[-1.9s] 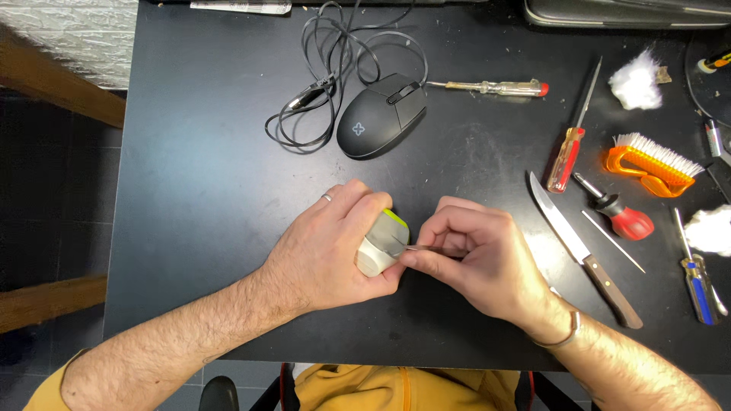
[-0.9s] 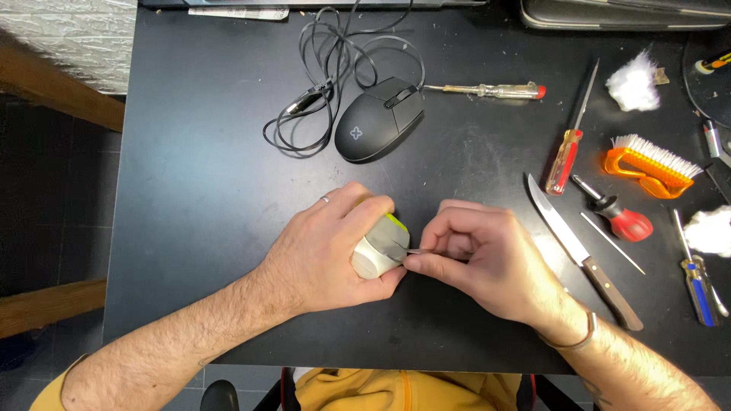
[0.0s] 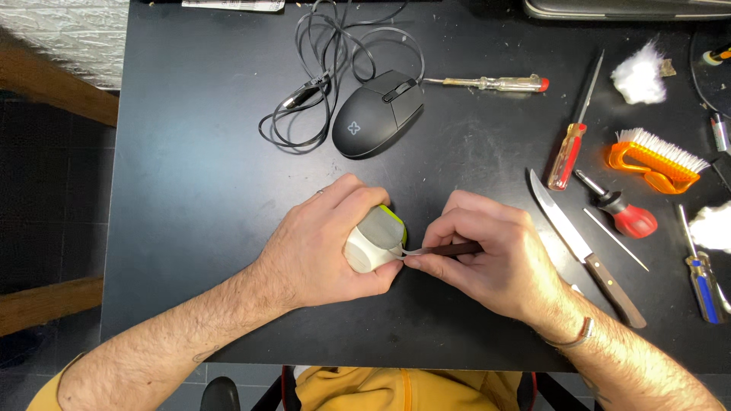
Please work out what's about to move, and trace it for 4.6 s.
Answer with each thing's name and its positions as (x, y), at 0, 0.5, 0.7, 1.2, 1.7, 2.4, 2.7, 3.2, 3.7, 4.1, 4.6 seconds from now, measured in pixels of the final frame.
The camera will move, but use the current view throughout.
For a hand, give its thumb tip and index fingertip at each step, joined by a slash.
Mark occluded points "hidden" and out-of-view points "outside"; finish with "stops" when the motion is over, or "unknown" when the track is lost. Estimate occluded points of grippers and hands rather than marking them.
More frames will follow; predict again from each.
curved metal tweezers: (440, 250) (441, 253) (438, 257) (437, 254) (430, 258) (434, 256) (420, 244) (431, 259) stops
left hand: (392, 264)/(384, 210) (392, 265)/(380, 210) (394, 270)/(380, 206) (398, 270)/(379, 205) (397, 271)/(376, 208) (401, 269)/(375, 209) (402, 263)/(374, 203) (398, 279)/(382, 225) (399, 271)/(376, 213) (398, 268)/(374, 211) (396, 271)/(379, 218)

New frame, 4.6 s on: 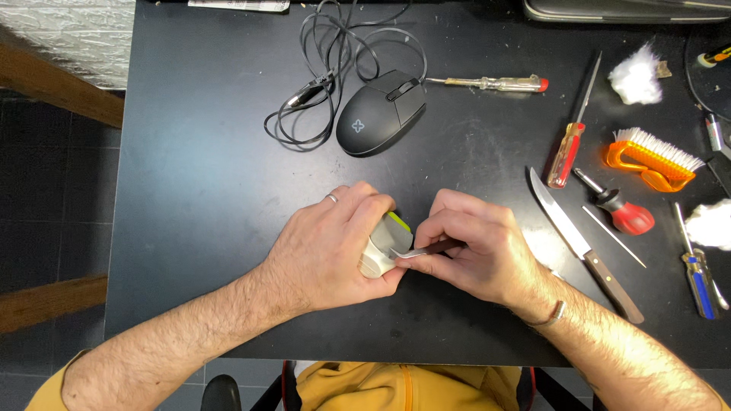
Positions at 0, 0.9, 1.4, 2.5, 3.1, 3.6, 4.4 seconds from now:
left hand: (399, 265)/(382, 213) (400, 261)/(378, 204) (404, 268)/(384, 206) (400, 262)/(379, 202) (402, 259)/(376, 199) (402, 254)/(375, 199) (407, 276)/(377, 222)
right hand: (401, 264)/(423, 251) (394, 256)/(420, 250) (401, 262)/(434, 258) (392, 254)/(420, 250) (391, 253)/(419, 251) (390, 252)/(417, 251) (397, 263)/(424, 258)

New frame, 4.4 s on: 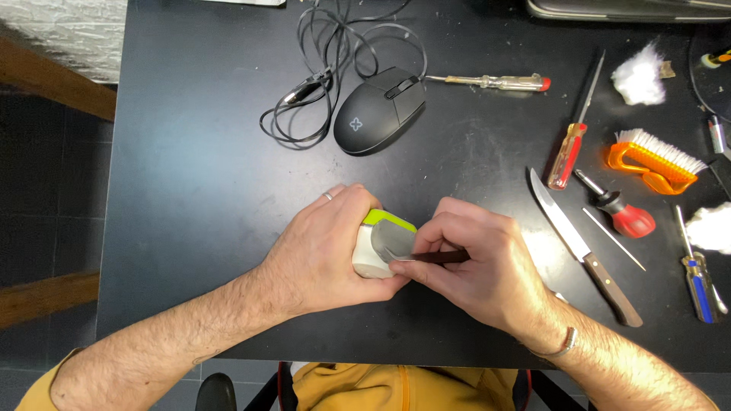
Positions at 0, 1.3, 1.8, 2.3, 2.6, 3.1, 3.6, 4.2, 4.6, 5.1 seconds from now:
white, gray and lime-green plastic device: (382, 242) (383, 232) (384, 229) (386, 226) (387, 226) (387, 222) (385, 223) (374, 212) (389, 211) (428, 208)
curved metal tweezers: (432, 257) (427, 253) (427, 250) (429, 245) (431, 240) (423, 226) (423, 225) (475, 209) (458, 218) (479, 192)
left hand: (405, 278)/(376, 223) (411, 261)/(362, 209) (409, 254)/(359, 204) (400, 250)/(365, 199) (405, 251)/(368, 201) (408, 250)/(365, 207) (406, 252)/(368, 206) (400, 247)/(351, 187) (393, 252)/(375, 186) (396, 241)/(388, 203)
right hand: (395, 265)/(422, 260) (392, 250)/(417, 253) (390, 247)/(418, 251) (395, 240)/(423, 246) (396, 236)/(425, 242) (403, 225)/(426, 235) (404, 227)/(425, 235) (421, 246)/(420, 197) (402, 254)/(403, 193) (455, 219)/(432, 181)

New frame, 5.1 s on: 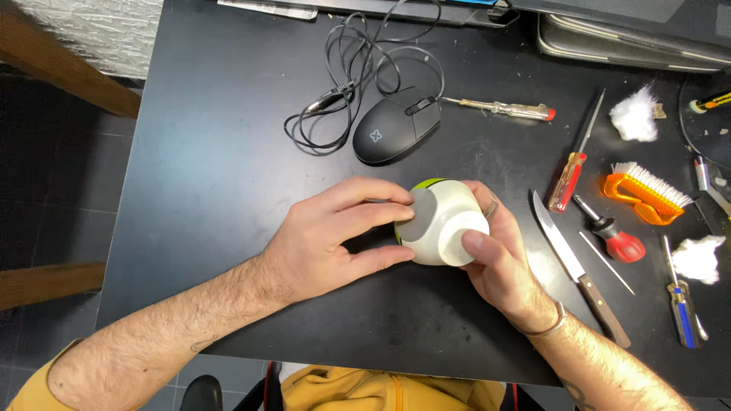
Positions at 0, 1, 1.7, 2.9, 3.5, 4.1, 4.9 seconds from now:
curved metal tweezers: (489, 211) (483, 209) (474, 214) (479, 207) (477, 209) (477, 211) (481, 203)
left hand: (411, 252)/(408, 215) (402, 240)/(405, 223) (378, 225)/(374, 234) (397, 229)/(396, 229) (384, 221)/(380, 228) (383, 223)/(381, 228) (394, 229)/(396, 230)
right hand: (467, 235)/(443, 198) (460, 231)/(433, 200) (455, 231)/(431, 208) (461, 224)/(433, 206) (459, 225)/(430, 207) (457, 228)/(426, 206) (466, 219)/(436, 214)

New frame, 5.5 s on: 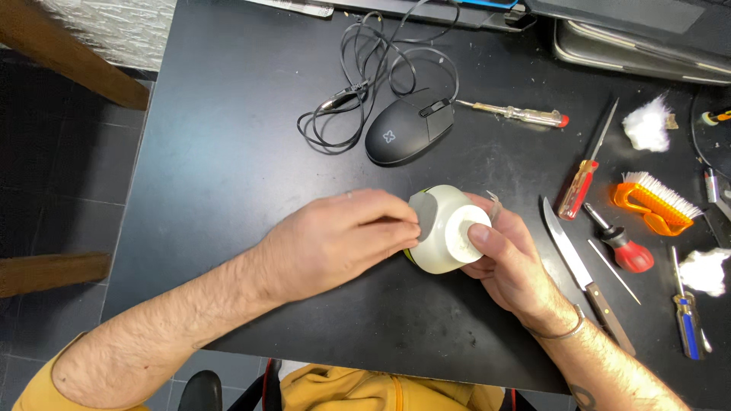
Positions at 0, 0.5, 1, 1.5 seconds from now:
left hand: (409, 242)/(413, 235) (404, 229)/(397, 234) (402, 229)/(396, 233) (415, 241)/(414, 235)
right hand: (475, 228)/(444, 204) (472, 231)/(439, 203) (472, 234)/(437, 206) (483, 224)/(468, 237)

